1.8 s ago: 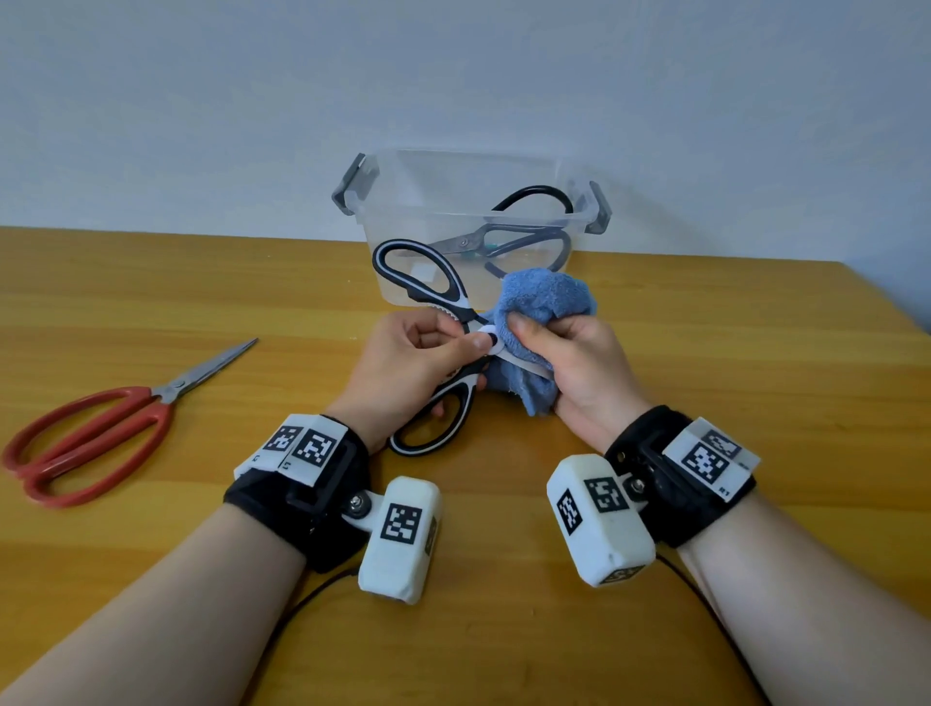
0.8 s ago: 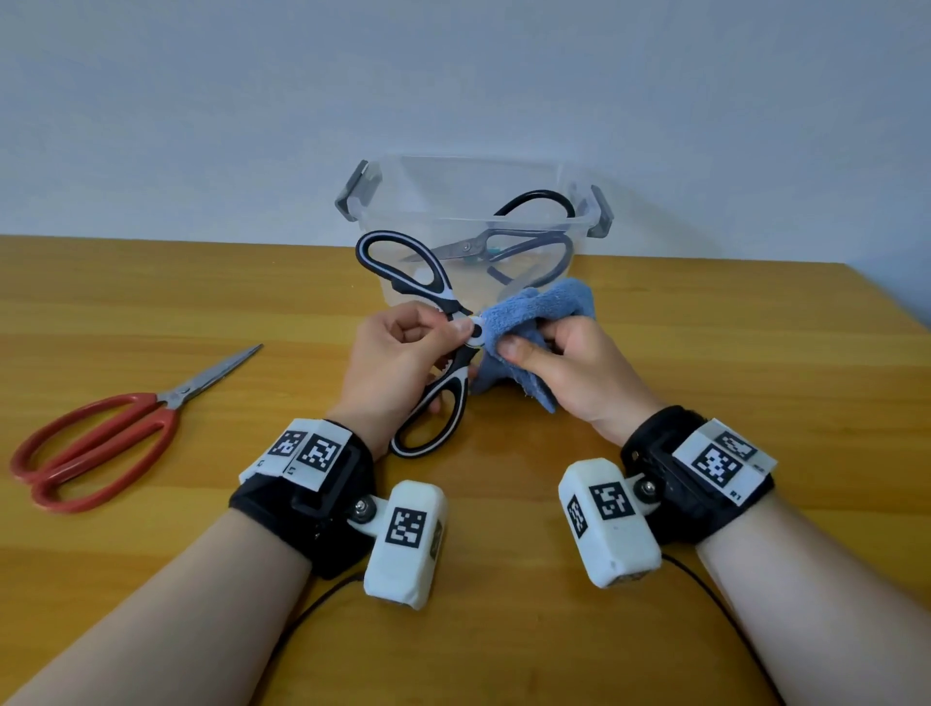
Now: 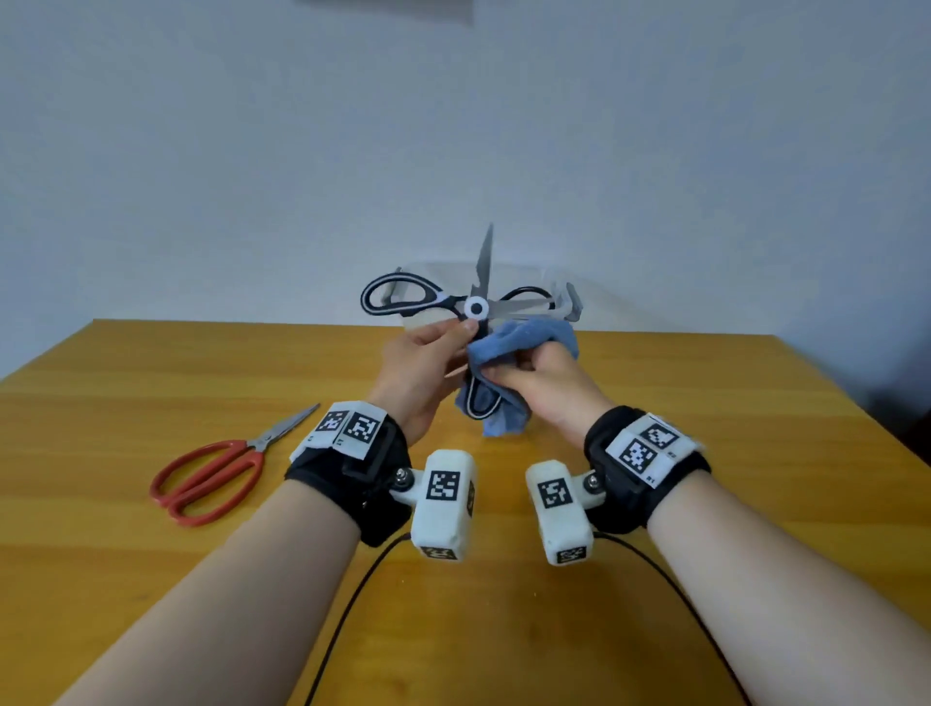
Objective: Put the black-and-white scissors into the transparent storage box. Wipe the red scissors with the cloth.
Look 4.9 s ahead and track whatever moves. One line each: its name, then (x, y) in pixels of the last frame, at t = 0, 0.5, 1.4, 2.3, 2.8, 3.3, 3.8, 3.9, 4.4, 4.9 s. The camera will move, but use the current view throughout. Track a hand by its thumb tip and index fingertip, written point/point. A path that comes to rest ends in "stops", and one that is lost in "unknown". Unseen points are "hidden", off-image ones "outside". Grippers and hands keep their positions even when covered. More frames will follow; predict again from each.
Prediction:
black-and-white scissors: (476, 309) (466, 245) (481, 260) (476, 337) stops
blue cloth: (509, 364) (531, 314) (589, 293) (583, 367) (533, 427) (585, 424) stops
red scissors: (240, 457) (240, 457) (240, 457) (240, 457) (240, 457) (347, 435) (466, 479) (463, 468) (460, 376) (478, 302)
left hand: (473, 322)/(485, 331) (405, 259)/(436, 277) (487, 270)/(505, 266) (368, 370)/(371, 376) (328, 465)/(318, 459) (358, 460)/(353, 457) (427, 516)/(421, 506) (437, 513)/(417, 512) (363, 358)/(372, 374) (449, 326)/(462, 326)
right hand: (481, 362)/(480, 352) (490, 302)/(494, 301) (582, 262)/(576, 277) (552, 374)/(575, 371) (511, 445)/(535, 447) (494, 457)/(515, 452) (476, 505)/(504, 492) (475, 482)/(493, 486) (507, 387)/(503, 416) (517, 336)/(501, 348)

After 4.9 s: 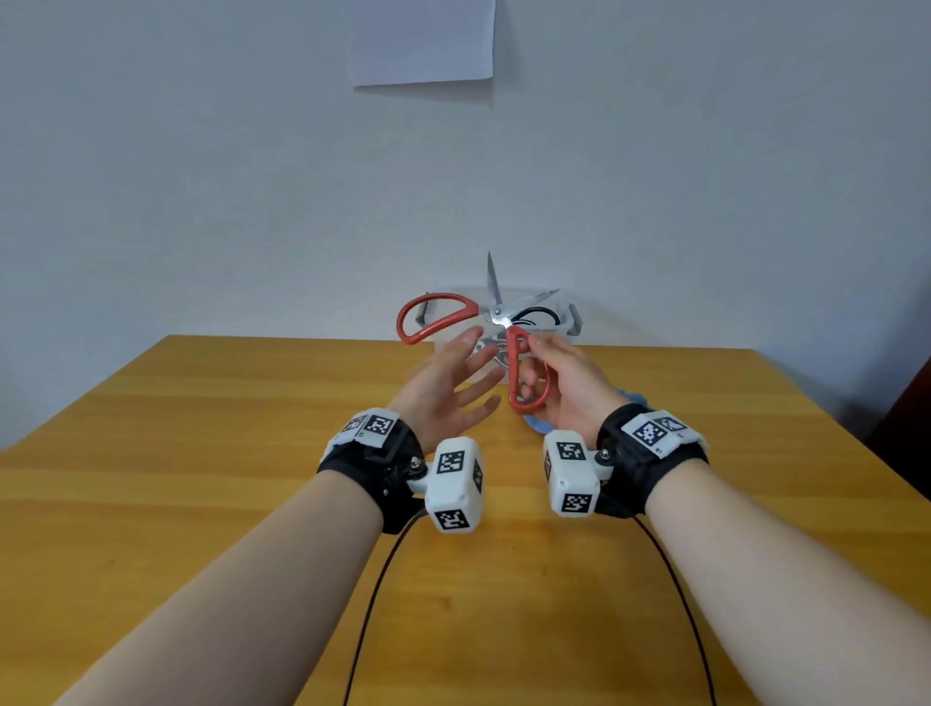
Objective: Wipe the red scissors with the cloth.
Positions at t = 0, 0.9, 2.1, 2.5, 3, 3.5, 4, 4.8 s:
blue cloth: (628, 402) (561, 416) (537, 367) (518, 389) (543, 375) (544, 390) (562, 362) (521, 412)
red scissors: (496, 319) (468, 377) (487, 355) (487, 359) (480, 366) (480, 353) (480, 343) (493, 390)
left hand: (480, 334)/(488, 335) (483, 368)/(483, 379) (492, 351)/(493, 370) (492, 363)/(496, 367) (488, 368)/(487, 374) (487, 353)/(485, 359) (488, 342)/(488, 350) (499, 392)/(499, 400)
right hand: (530, 342)/(518, 350) (570, 421)/(580, 392) (544, 355)/(525, 358) (511, 399)/(502, 392) (567, 346)/(526, 354) (543, 351)/(556, 368) (582, 326)/(591, 334) (521, 396)/(507, 378)

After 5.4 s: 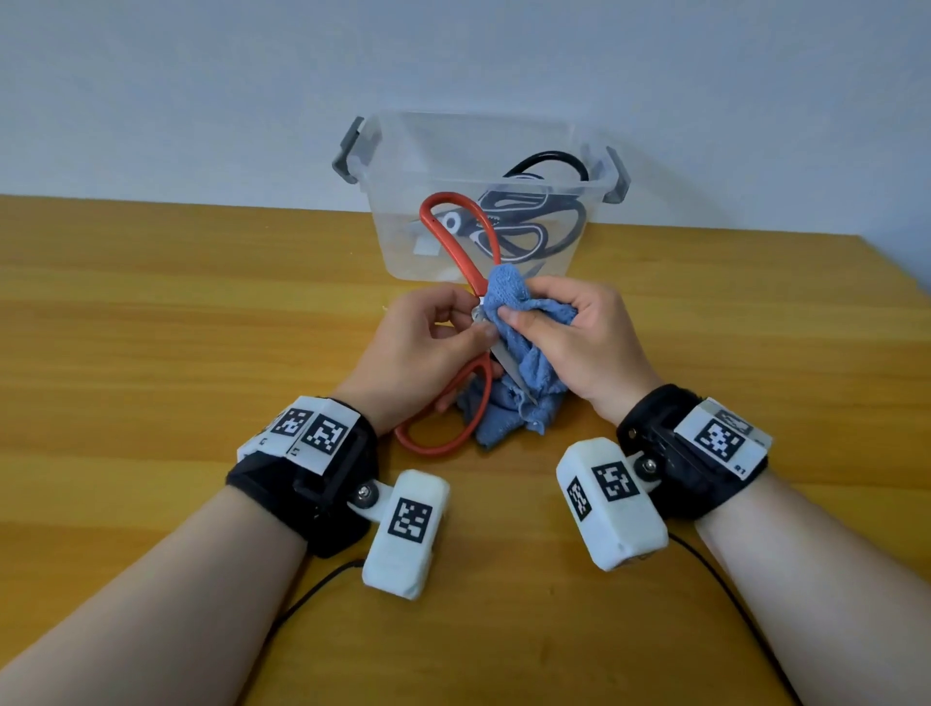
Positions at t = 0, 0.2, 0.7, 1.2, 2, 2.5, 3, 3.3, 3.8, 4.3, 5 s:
blue cloth: (524, 354) (527, 348) (535, 345) (545, 335) (543, 338) (532, 342) (532, 350) (543, 342) (564, 273) (499, 303) (563, 280)
red scissors: (480, 317) (483, 316) (483, 315) (484, 314) (484, 318) (480, 316) (481, 315) (488, 320) (464, 297) (468, 298) (475, 307)
left hand: (488, 325)/(484, 329) (494, 324)/(476, 327) (492, 325)/(475, 328) (491, 326)/(475, 330) (492, 327)/(477, 334) (492, 323)/(479, 334) (491, 328)/(483, 335) (494, 333)/(479, 335) (478, 307)/(454, 306) (488, 318)/(476, 318) (488, 318)/(465, 321)
right hand: (505, 309)/(497, 295) (519, 295)/(512, 281) (522, 290)/(523, 280) (541, 281)/(542, 274) (538, 281)/(540, 279) (511, 300)/(520, 291) (505, 303)/(514, 294) (530, 283)/(535, 293) (598, 270)/(596, 242) (494, 316)/(480, 302) (591, 271)/(591, 262)

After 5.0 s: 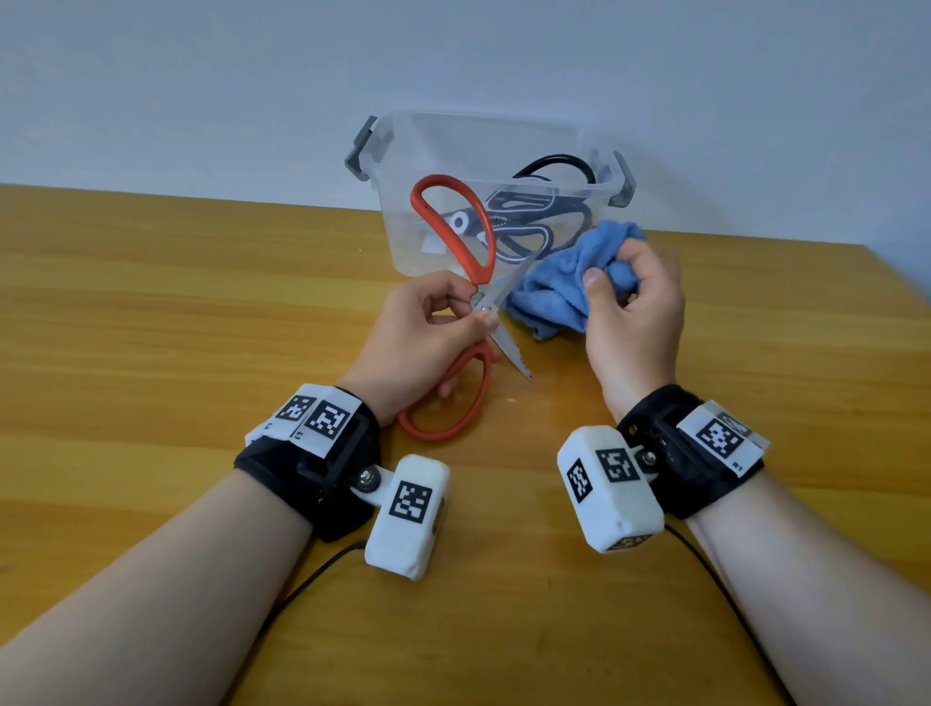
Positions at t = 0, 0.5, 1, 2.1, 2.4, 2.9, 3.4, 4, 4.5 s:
blue cloth: (567, 281) (501, 308) (541, 309) (578, 307) (522, 327) (569, 306) (549, 326) (535, 342) (552, 311)
red scissors: (480, 304) (473, 294) (492, 313) (495, 307) (482, 292) (498, 309) stops
left hand: (493, 315)/(470, 318) (495, 313)/(484, 316) (499, 330)/(484, 329) (507, 325)/(491, 320) (504, 322)/(492, 321) (508, 322)/(492, 326) (516, 318)/(511, 330) (516, 314)/(490, 326) (508, 314)/(491, 325)
right hand: (595, 273)/(596, 264) (494, 313)/(487, 294) (545, 276)/(545, 258) (608, 252)/(612, 246) (510, 307)/(505, 286) (597, 258)/(586, 251) (545, 286)/(499, 297) (535, 304)/(512, 300) (566, 276)/(539, 257)

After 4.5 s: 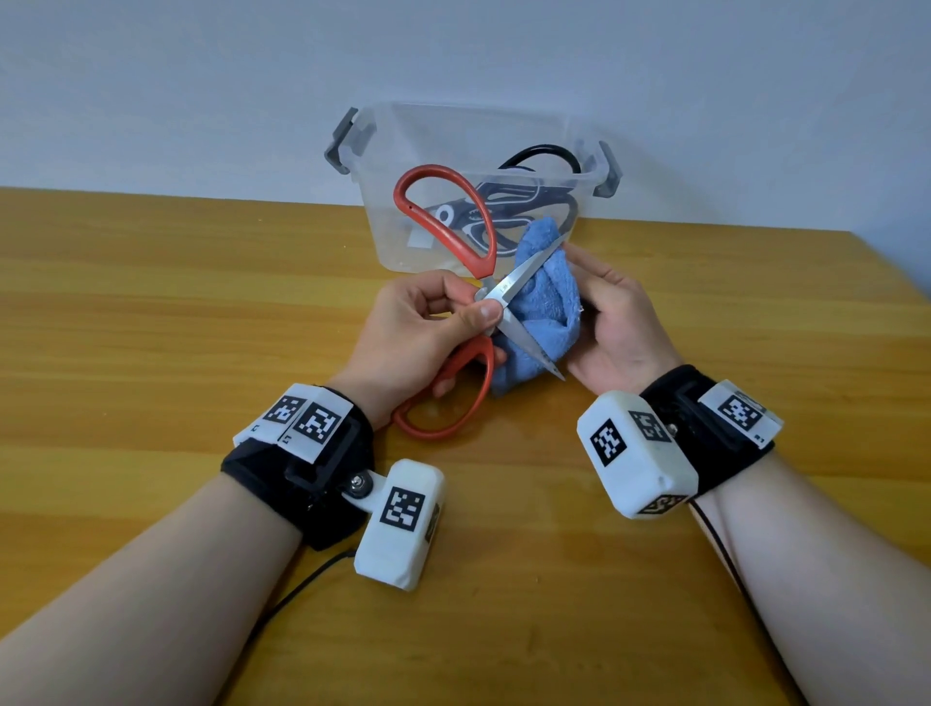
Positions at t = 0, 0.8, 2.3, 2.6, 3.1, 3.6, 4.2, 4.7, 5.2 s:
blue cloth: (540, 304) (526, 331) (557, 315) (590, 288) (546, 295) (537, 292) (500, 280) (497, 300) (521, 308)
red scissors: (487, 297) (477, 284) (491, 304) (442, 272) (425, 251) (410, 250) (436, 263) (445, 273) (451, 274)
left hand: (494, 308)/(477, 320) (484, 298)/(461, 315) (502, 316)/(479, 324) (459, 275)/(440, 289) (433, 248)/(445, 253) (420, 244)/(423, 254) (444, 257)/(450, 273) (449, 255)/(456, 285) (456, 264)/(456, 282)
right hand: (553, 268)/(525, 249) (515, 287)/(484, 276) (565, 251)/(553, 259) (630, 232)/(568, 250) (600, 235)/(546, 245) (578, 253)/(607, 239) (492, 288)/(483, 254) (487, 276)/(489, 259) (536, 274)/(536, 277)

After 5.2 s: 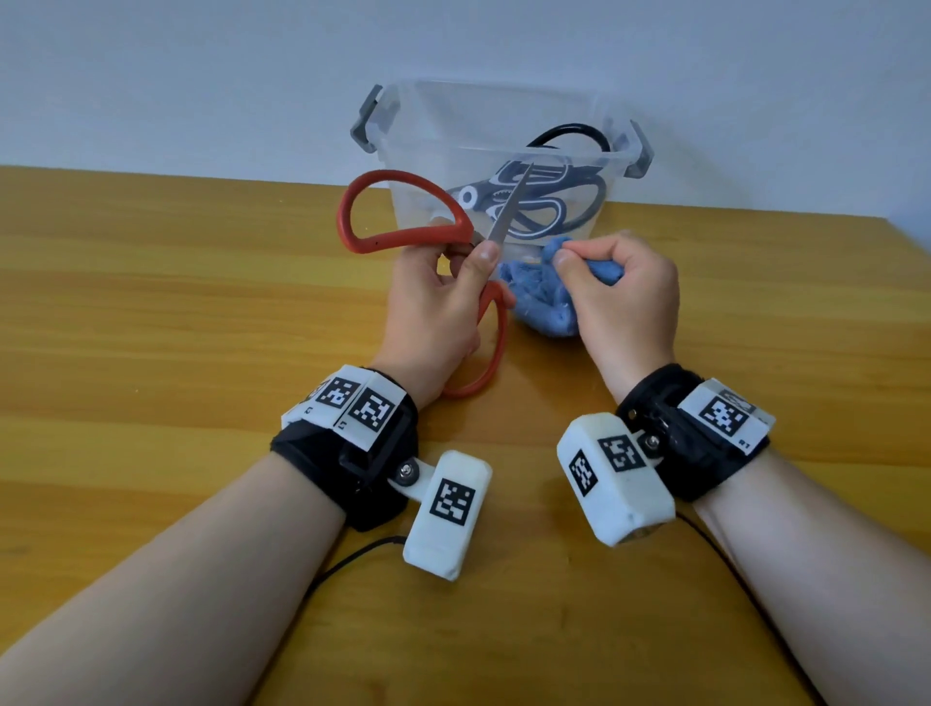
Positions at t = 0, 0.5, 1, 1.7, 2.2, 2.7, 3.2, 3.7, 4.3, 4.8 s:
blue cloth: (548, 291) (543, 293) (557, 296) (547, 300) (593, 237) (552, 248) (552, 259) (585, 283) (564, 216) (524, 265)
red scissors: (480, 255) (489, 256) (495, 258) (477, 261) (460, 253) (487, 256) (491, 263) (473, 257) (468, 254) (473, 259)
left hand: (485, 244)/(485, 263) (493, 249)/(490, 273) (496, 253)/(485, 281) (478, 253)/(477, 283) (463, 240)/(464, 268) (489, 253)/(490, 273) (497, 259)/(492, 279) (482, 252)/(476, 270) (472, 246)/(476, 277) (482, 255)/(491, 278)
right hand: (565, 256)/(564, 260) (547, 253)/(547, 248) (572, 254)/(571, 256) (558, 264)/(559, 267) (639, 224)/(668, 192) (530, 273)/(555, 229) (521, 272)/(565, 267) (572, 265)/(615, 262) (548, 256)/(563, 187) (525, 280)/(510, 256)

